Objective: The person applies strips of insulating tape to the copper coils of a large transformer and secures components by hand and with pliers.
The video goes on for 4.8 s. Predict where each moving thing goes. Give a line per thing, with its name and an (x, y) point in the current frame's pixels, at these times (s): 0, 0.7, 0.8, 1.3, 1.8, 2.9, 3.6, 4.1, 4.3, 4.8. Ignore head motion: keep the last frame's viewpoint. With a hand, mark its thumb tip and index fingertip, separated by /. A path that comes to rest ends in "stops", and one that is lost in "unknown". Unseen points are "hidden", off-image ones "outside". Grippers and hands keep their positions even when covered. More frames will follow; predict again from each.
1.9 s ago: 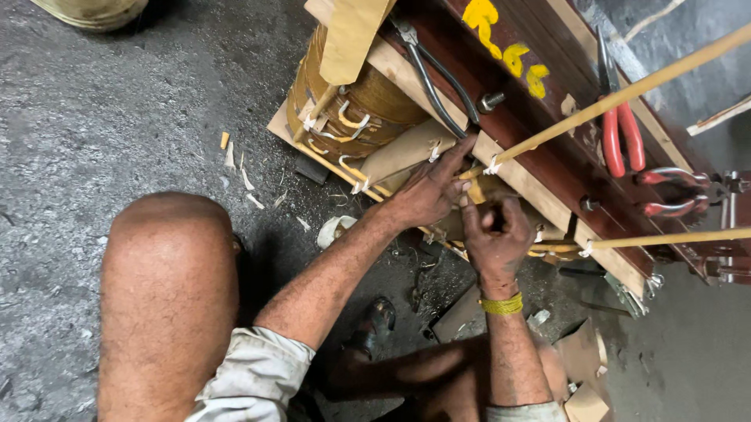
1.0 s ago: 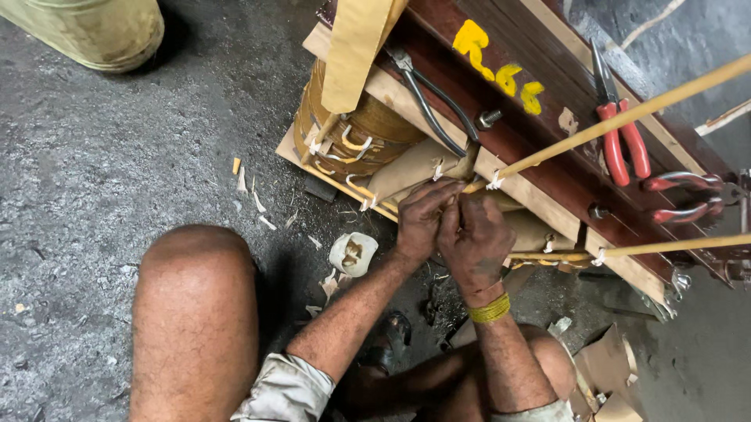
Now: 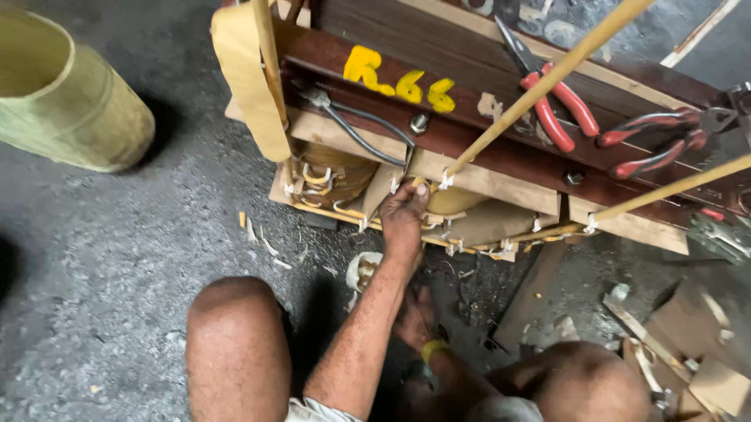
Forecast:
left hand: (426, 187)/(428, 185) (401, 191)/(403, 188) (401, 189)/(402, 187) (403, 196)/(406, 196) (434, 204)/(424, 204) (418, 204)/(420, 199) (408, 214)/(414, 200) (395, 216)/(402, 201) (396, 216)/(407, 199) (392, 215)/(405, 192)
right hand: (390, 309)/(399, 276) (360, 307)/(356, 293) (360, 311)/(356, 296) (357, 307)/(353, 289) (360, 303)/(358, 287) (409, 238)/(431, 186) (400, 245)/(414, 205) (408, 233)/(420, 196) (399, 242)/(412, 201) (405, 241)/(411, 204)

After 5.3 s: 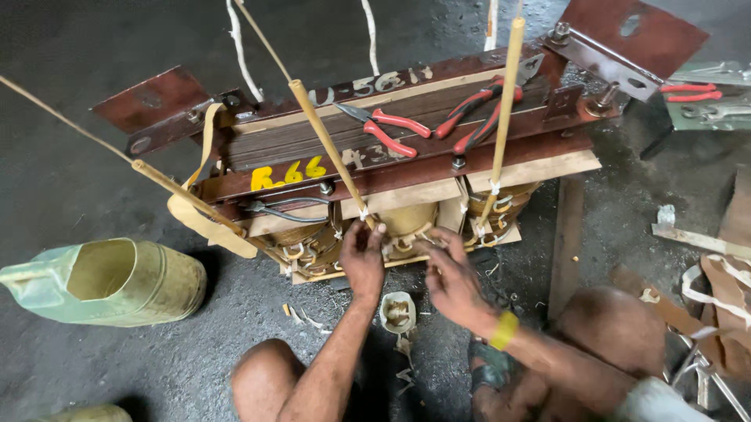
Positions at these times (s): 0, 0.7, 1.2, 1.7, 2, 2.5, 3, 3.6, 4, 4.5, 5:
long tan paper tape strip: (182, 199) (182, 199) (154, 265) (217, 344) outside outside (378, 389) (398, 382) (398, 387) (348, 387) outside
short tan paper tape strip: hidden hidden hidden hidden hidden hidden hidden hidden hidden (467, 289) (527, 355)
left hand: (380, 231)/(373, 223) (270, 216)/(242, 212) (221, 333)/(235, 322) (233, 416)/(214, 377) outside outside (376, 411)/(375, 398) (374, 404)/(377, 416) (379, 403)/(378, 412) (361, 377)/(346, 364) (484, 383)/(484, 364)
right hand: (435, 277)/(417, 246) (469, 288)/(475, 245) (393, 340)/(390, 275) (375, 395)/(355, 348) (361, 397)/(333, 353) (320, 416)/(281, 376) (425, 305)/(414, 266) (449, 301)/(444, 276) (452, 301)/(446, 275) (499, 271)/(502, 238) (583, 348)/(603, 311)

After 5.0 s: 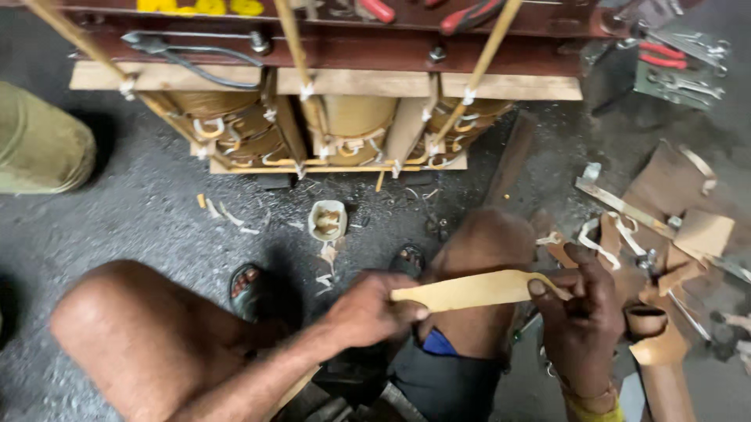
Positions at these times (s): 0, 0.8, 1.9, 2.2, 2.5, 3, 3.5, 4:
short tan paper tape strip: (475, 290) (446, 289) (471, 288) (468, 288) (469, 298) (458, 294) (457, 293) (461, 282)
left hand: (426, 315)/(428, 295) (369, 278)/(382, 276) (407, 289)/(419, 275) (383, 291)/(408, 252) (397, 279)/(409, 271) (382, 280)/(395, 279) (381, 277)/(391, 276) (388, 269)/(373, 271)
right hand: (534, 287)/(564, 252) (535, 313)/(530, 304) (560, 321)/(568, 274) (556, 322)/(559, 278) (549, 321)/(553, 278) (541, 321)/(540, 305) (547, 323)/(544, 287) (519, 291)/(591, 266)

